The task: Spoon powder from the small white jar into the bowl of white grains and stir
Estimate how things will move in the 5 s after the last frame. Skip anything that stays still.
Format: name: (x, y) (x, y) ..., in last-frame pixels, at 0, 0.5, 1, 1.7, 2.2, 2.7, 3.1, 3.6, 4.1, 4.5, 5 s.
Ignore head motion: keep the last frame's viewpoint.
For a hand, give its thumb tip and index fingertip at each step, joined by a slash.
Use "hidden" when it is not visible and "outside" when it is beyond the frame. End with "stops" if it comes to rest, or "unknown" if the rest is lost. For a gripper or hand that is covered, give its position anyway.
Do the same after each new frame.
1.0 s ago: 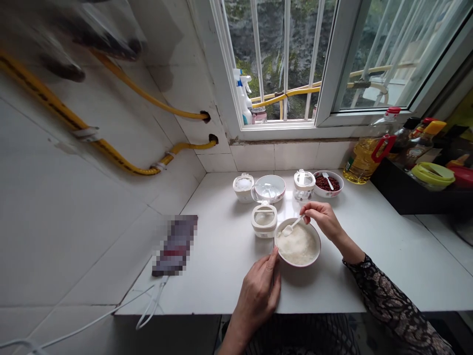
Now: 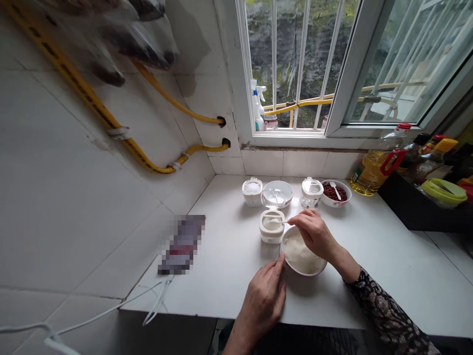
small white plastic spoon: (282, 222) (305, 231) (304, 232) (305, 232) (296, 220) (282, 220) (303, 230) (304, 231) (301, 226) (281, 222) (300, 230)
right hand: (296, 221)/(288, 225) (313, 222)/(308, 228) (313, 220)/(310, 224) (313, 220)/(310, 224) (307, 214)/(305, 214) (302, 218)/(294, 222) (312, 222)/(307, 226) (316, 219)/(311, 222) (313, 217)/(309, 219) (296, 221)/(287, 225) (311, 222)/(304, 227)

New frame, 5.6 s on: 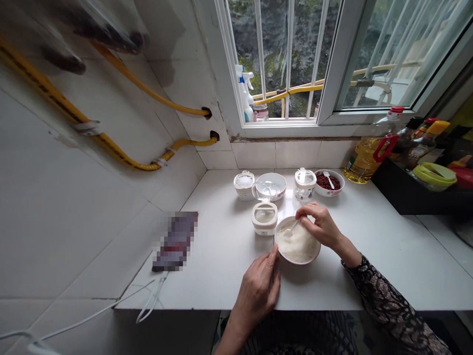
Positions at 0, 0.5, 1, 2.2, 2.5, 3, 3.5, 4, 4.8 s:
small white plastic spoon: (293, 228) (293, 226) (296, 224) (298, 217) (279, 210) (295, 216) (295, 221) (296, 221) (284, 210)
right hand: (302, 218)/(296, 223) (303, 215)/(298, 219) (307, 212)/(302, 215) (309, 208)/(305, 210) (293, 204)/(289, 205) (306, 206)/(300, 210) (303, 213)/(299, 216) (307, 210)/(303, 212) (301, 206)/(293, 209)

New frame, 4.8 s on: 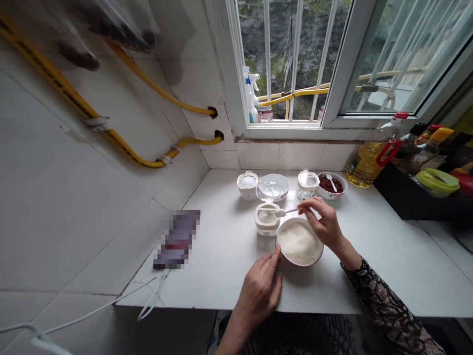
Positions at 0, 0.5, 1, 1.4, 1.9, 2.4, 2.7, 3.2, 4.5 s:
small white plastic spoon: (287, 211) (298, 226) (299, 223) (291, 216) (281, 212) (294, 226) (298, 222) (297, 217) (296, 224)
right hand: (304, 208)/(296, 211) (306, 216)/(301, 221) (311, 212)/(306, 214) (304, 208)/(300, 208) (298, 209)/(291, 213) (305, 218)/(298, 222) (311, 211)/(307, 214) (309, 209)/(305, 210) (307, 214)/(302, 217)

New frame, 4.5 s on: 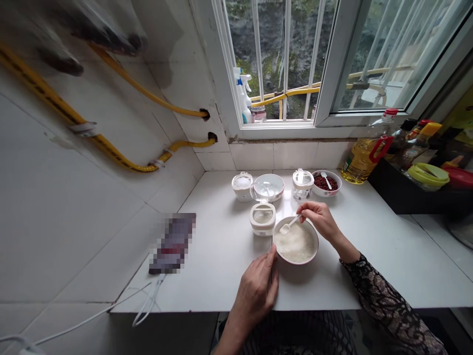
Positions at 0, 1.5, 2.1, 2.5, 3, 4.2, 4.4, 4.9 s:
small white plastic spoon: (291, 223) (296, 219) (295, 224) (295, 224) (291, 213) (290, 225) (291, 223) (292, 222)

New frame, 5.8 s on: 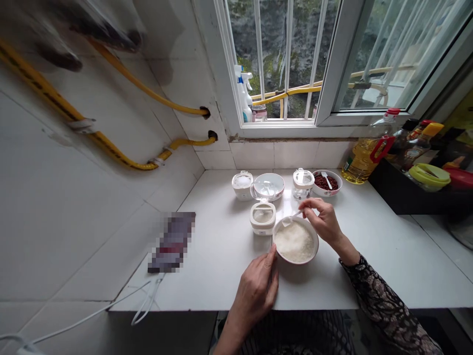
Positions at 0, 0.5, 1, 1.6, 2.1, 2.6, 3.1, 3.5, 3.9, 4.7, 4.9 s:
small white plastic spoon: (293, 216) (292, 223) (292, 221) (271, 214) (290, 225) (291, 223) (292, 221) (292, 221) (292, 219) (287, 213) (291, 221)
right hand: (304, 208)/(298, 212) (301, 215)/(295, 219) (304, 211)/(300, 213) (287, 213)/(278, 217) (299, 217)/(292, 222) (302, 212)/(297, 216) (303, 211)/(299, 213) (303, 211)/(299, 212) (302, 209)/(299, 211) (300, 207)/(294, 209) (300, 214)/(294, 218)

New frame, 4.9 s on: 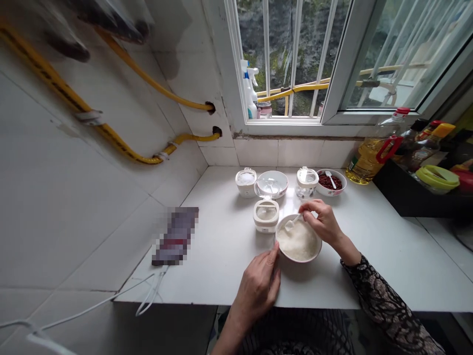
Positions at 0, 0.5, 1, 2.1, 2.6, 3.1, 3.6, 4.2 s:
small white plastic spoon: (294, 220) (294, 221) (296, 222) (288, 210) (281, 208) (290, 225) (296, 220) (284, 208)
right hand: (304, 213)/(298, 217) (306, 211)/(301, 214) (308, 211)/(302, 215) (301, 205)/(298, 205) (299, 207)/(291, 209) (300, 217)/(294, 222) (308, 210)/(303, 212) (297, 204)/(294, 203)

